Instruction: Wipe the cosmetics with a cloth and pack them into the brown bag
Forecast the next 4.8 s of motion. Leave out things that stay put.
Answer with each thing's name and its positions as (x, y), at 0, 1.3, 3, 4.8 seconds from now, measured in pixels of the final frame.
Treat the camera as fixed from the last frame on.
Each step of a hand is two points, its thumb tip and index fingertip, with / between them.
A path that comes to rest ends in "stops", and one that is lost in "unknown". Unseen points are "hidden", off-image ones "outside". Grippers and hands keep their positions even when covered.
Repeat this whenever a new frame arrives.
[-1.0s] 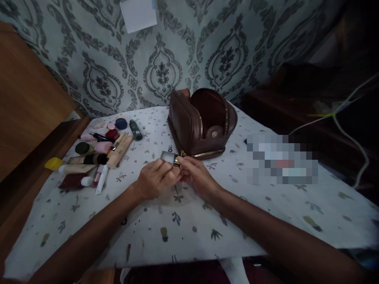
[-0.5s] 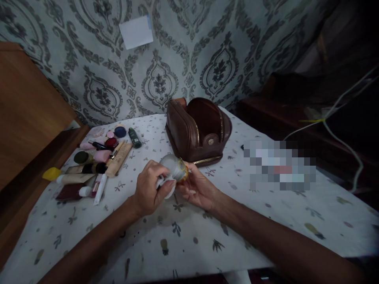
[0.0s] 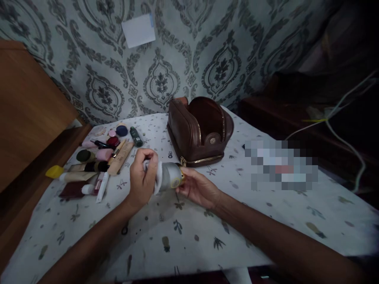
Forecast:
frosted jar with gold lid: (171, 176) (165, 179) hidden (209, 131)
left hand: (154, 155)/(156, 159) (159, 185)/(165, 171) unknown
right hand: (178, 169)/(176, 172) (167, 205)/(166, 164) (185, 180)/(177, 174) unknown

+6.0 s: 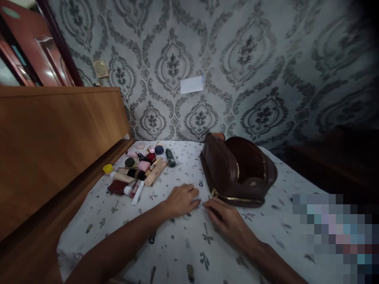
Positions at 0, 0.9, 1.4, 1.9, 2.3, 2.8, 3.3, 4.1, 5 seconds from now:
white wiping cloth: (198, 202) hidden hidden (192, 199) (176, 184) (172, 179) (181, 180) hidden (137, 169)
left hand: (199, 202)/(196, 198) (198, 201)/(194, 197) (197, 200)/(193, 196) (195, 197)/(193, 195) (180, 176)/(181, 176) (169, 172)/(171, 171) (184, 178)/(182, 169) (169, 166)/(166, 178) (146, 158)/(141, 162)
right hand: (208, 208)/(203, 211) (205, 211)/(200, 211) (204, 209)/(201, 208) (194, 196)/(194, 200) (175, 169)/(175, 171) (169, 175)/(169, 173) (180, 170)/(182, 172) (179, 169)/(177, 176) (179, 170)/(177, 178)

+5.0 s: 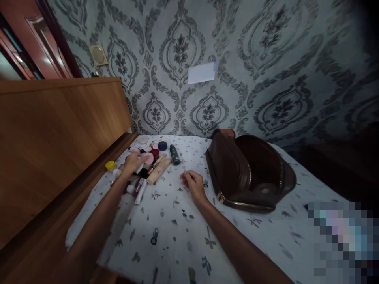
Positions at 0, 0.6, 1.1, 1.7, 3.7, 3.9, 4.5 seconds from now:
white wiping cloth: (140, 167) (164, 188) (167, 184) (170, 181) hidden hidden (142, 193)
small pink jar: (147, 159) (176, 178) (183, 175) (174, 181) (175, 181) (174, 180) (177, 177)
round pink powder compact with metallic rim: (142, 140) (142, 140) (142, 140) (142, 140) (145, 140) (146, 129) (166, 167)
left hand: (149, 156)/(144, 160) (176, 173)/(173, 177) (186, 175)/(186, 175) (169, 168)/(174, 169) (150, 136)/(144, 136) (152, 130)/(145, 128) (169, 174)/(168, 159)
right hand: (183, 171)/(181, 178) (168, 186)/(173, 172) unknown

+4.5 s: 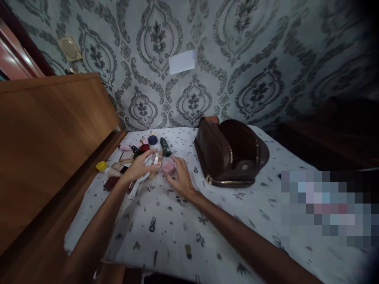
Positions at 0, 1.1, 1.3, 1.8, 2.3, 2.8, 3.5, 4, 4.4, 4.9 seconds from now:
white wiping cloth: (136, 187) (172, 199) (171, 192) (178, 190) (184, 192) (178, 198) (168, 194) (168, 195) (176, 198) (178, 192)
round pink powder compact with metallic rim: (156, 159) (179, 194) (178, 195) (183, 188) (187, 191) (186, 195) (181, 196) (183, 192) (184, 197) (185, 186)
left hand: (160, 166)/(159, 152) (173, 180)/(177, 181) (179, 185)/(176, 186) (188, 198)/(181, 174) (189, 197)/(190, 181) (179, 183)/(184, 178) (173, 180)/(173, 179) (170, 180)/(173, 179) (179, 184)/(185, 182) (191, 205)/(181, 173)
right hand: (167, 174)/(169, 157) (173, 207)/(176, 186) (174, 207)/(177, 188) (183, 197)/(183, 181) (184, 197)/(181, 179) (177, 202)/(177, 184) (180, 207)/(178, 193) (188, 195)/(181, 178) (183, 199)/(178, 180) (186, 187)/(185, 180)

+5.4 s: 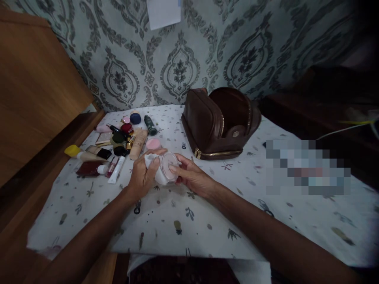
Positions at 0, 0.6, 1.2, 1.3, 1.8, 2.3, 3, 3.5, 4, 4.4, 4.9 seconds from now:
white wiping cloth: (156, 170) (160, 168) (157, 165) (153, 161) (168, 170) (179, 169) (161, 174) (165, 165) (163, 174) (153, 169) (161, 166)
round pink powder compact with metallic rim: (170, 166) (168, 172) (164, 173) (160, 176) (169, 175) (180, 157) (166, 177) (176, 158) (169, 170) (161, 181) (171, 159)
left hand: (158, 158)/(167, 154) (162, 164)/(161, 145) (164, 161)/(167, 157) (161, 156)/(165, 152) (169, 174)/(179, 154) (174, 174)/(185, 155) (159, 162)/(168, 148) (174, 173)/(171, 146) (162, 168)/(165, 171) (154, 154)/(160, 156) (179, 174)/(167, 148)
right hand: (168, 166)/(165, 159) (164, 170)/(163, 163) (166, 169)/(160, 164) (164, 174)/(157, 164) (167, 164)/(167, 165) (185, 149)/(175, 154) (165, 173)/(160, 172) (181, 147)/(172, 155) (169, 164)/(164, 163) (166, 184)/(158, 173) (178, 160)/(168, 157)

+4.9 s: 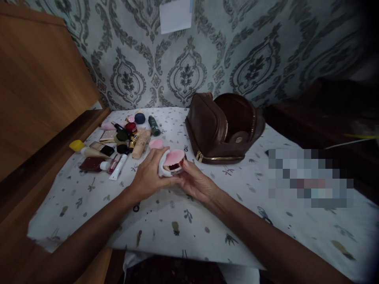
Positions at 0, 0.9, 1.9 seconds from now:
white wiping cloth: (163, 166) hidden (167, 174)
round pink powder compact with metallic rim: (174, 160) (173, 163) (228, 95)
right hand: (182, 161)/(171, 157) (175, 162)/(171, 160) (228, 107)/(228, 96)

